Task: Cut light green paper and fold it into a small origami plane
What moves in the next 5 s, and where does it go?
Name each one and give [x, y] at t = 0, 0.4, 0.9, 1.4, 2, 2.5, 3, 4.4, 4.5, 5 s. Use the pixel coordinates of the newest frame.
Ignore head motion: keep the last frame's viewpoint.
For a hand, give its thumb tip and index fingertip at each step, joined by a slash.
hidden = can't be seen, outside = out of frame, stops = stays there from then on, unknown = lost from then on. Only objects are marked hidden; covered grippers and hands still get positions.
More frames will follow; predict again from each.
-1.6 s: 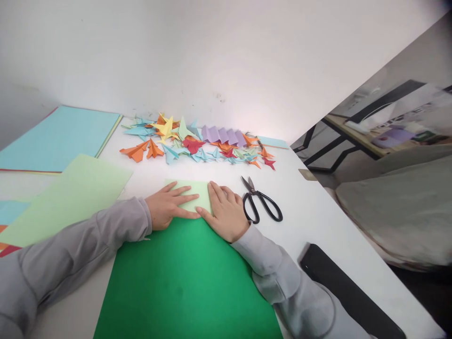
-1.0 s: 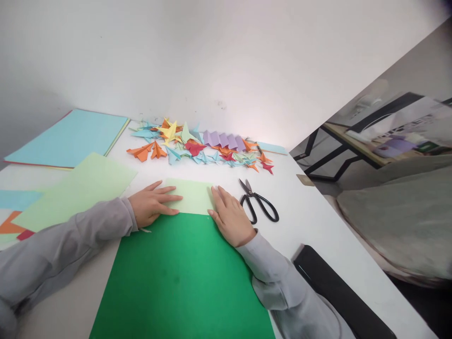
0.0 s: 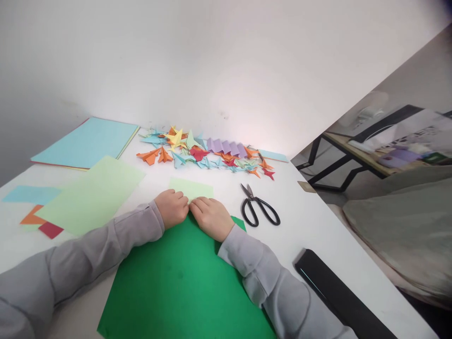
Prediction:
small light green paper: [191, 190] [190, 189] [189, 188] [201, 188] [206, 187] [190, 189] [187, 188] [191, 194] [191, 193] [194, 201]
left hand: [187, 206]/[180, 212] [187, 202]/[184, 208] [187, 201]/[184, 206] [186, 197]/[185, 197] [176, 186]/[177, 187] [190, 203]/[193, 205] [187, 199]/[191, 200] [191, 186]/[189, 189] [190, 184]/[188, 189] [192, 191]/[191, 194]
right hand: [191, 209]/[192, 211] [196, 206]/[197, 209] [200, 205]/[195, 200] [212, 201]/[202, 198] [222, 197]/[212, 194] [199, 206]/[197, 205] [202, 203]/[196, 200] [210, 192]/[209, 200] [208, 192]/[209, 203] [203, 196]/[208, 204]

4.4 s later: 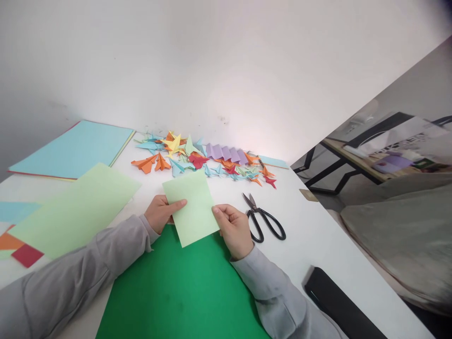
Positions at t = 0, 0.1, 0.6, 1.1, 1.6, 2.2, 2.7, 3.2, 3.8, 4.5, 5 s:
small light green paper: [191, 207] [191, 207] [193, 215] [187, 204] [192, 217] [208, 190] [205, 194] [203, 195] [184, 182] [200, 198] [199, 206]
left hand: [191, 201]/[189, 202] [190, 200]/[188, 203] [192, 207]/[191, 208] [190, 202]/[190, 203] [197, 216]/[196, 215] [187, 212]/[199, 212] [201, 218]/[200, 219] [199, 220]/[193, 220] [186, 204]/[178, 202] [191, 206]/[183, 188] [192, 223]/[201, 224]
right hand: [213, 207]/[211, 214] [211, 207]/[210, 218] [205, 212]/[209, 219] [200, 216]/[202, 222] [206, 212]/[210, 226] [233, 197]/[237, 206] [200, 214]/[204, 217] [204, 217]/[211, 214] [231, 201]/[237, 196] [212, 214]/[204, 214] [203, 224]/[198, 225]

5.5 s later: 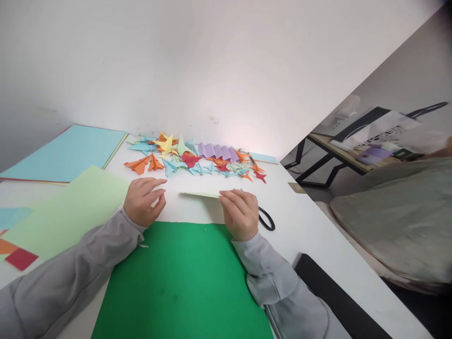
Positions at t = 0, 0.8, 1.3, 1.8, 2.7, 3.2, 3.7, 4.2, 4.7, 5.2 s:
small light green paper: [206, 195] [167, 191] [168, 190] [166, 190] [173, 194] [175, 197] [171, 190] stops
black-handled scissors: [263, 216] [250, 208] [248, 206] [218, 230] [217, 230] [215, 231] stops
left hand: [165, 196]/[169, 196] [174, 189]/[168, 178] [174, 190]/[165, 176] [166, 185]/[163, 175] [175, 195]/[176, 185] [174, 198]/[180, 191] [177, 196]/[180, 186] [182, 196]/[175, 185] stops
right hand: [223, 201]/[217, 201] [244, 205]/[246, 193] [243, 208]/[249, 195] [229, 208]/[198, 221] [227, 204]/[204, 226] [229, 207]/[198, 207] [230, 223]/[195, 210] [229, 216]/[199, 228] [230, 214]/[193, 222] [232, 211]/[195, 209]

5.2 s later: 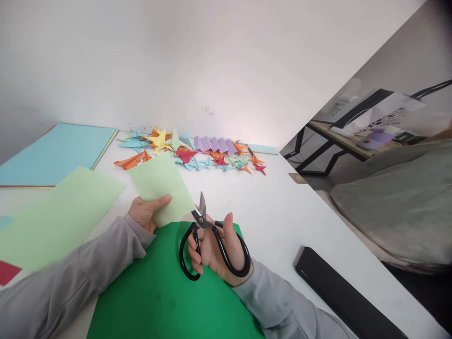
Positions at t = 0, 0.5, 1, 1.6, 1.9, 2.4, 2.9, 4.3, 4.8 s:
small light green paper: [162, 189] [162, 189] [164, 190] [164, 191] [170, 197] [172, 202] [172, 204] [172, 201] [170, 199]
black-handled scissors: [208, 234] [208, 233] [209, 237] [211, 235] [213, 238] [215, 240] [215, 241] [223, 240] [220, 233]
left hand: [175, 195]/[166, 185] [175, 195]/[167, 184] [176, 198]/[170, 186] [177, 198]/[170, 185] [179, 206]/[180, 195] [174, 201]/[179, 193] [174, 205]/[179, 194] [176, 207]/[181, 197] [176, 204]/[178, 194]
right hand: [228, 209]/[189, 208] [228, 207]/[188, 204] [224, 208]/[196, 241] [228, 206]/[202, 244] [224, 207]/[189, 220] [223, 209]/[197, 232] [222, 214]/[202, 247] [230, 205]/[191, 214] [239, 202]/[194, 206]

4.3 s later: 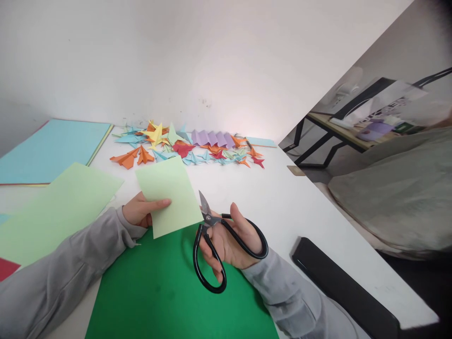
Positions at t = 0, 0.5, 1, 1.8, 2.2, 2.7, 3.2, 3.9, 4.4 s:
small light green paper: [169, 196] [167, 193] [170, 200] [170, 200] [170, 198] [173, 205] [173, 202] [176, 209] [174, 210]
black-handled scissors: [220, 233] [217, 226] [219, 231] [223, 233] [224, 233] [223, 230] [221, 224] [226, 228] [228, 228]
left hand: [173, 202]/[178, 191] [173, 198]/[175, 188] [174, 203]/[180, 192] [173, 208]/[182, 203] [172, 204]/[178, 195] [175, 208]/[182, 199] [177, 205]/[182, 196] [176, 212]/[185, 203] [174, 201]/[179, 189]
right hand: [227, 198]/[189, 208] [236, 194]/[191, 200] [228, 197]/[189, 212] [228, 198]/[195, 224] [229, 197]/[193, 220] [227, 197]/[192, 209] [235, 193]/[191, 198] [230, 194]/[193, 208] [233, 194]/[194, 206]

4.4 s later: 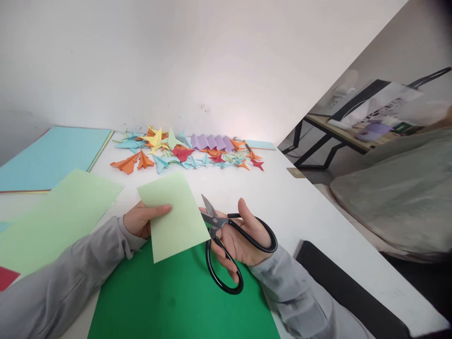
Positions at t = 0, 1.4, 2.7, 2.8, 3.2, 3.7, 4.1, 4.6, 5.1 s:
small light green paper: [174, 216] [177, 218] [181, 225] [181, 225] [180, 223] [184, 233] [184, 229] [187, 240] [188, 240]
left hand: [174, 207]/[179, 193] [177, 208]/[181, 197] [175, 208]/[178, 198] [174, 208]/[178, 197] [173, 206]/[176, 194] [178, 215]/[183, 208] [178, 210]/[182, 204] [178, 217]/[185, 210] [178, 211]/[184, 208]

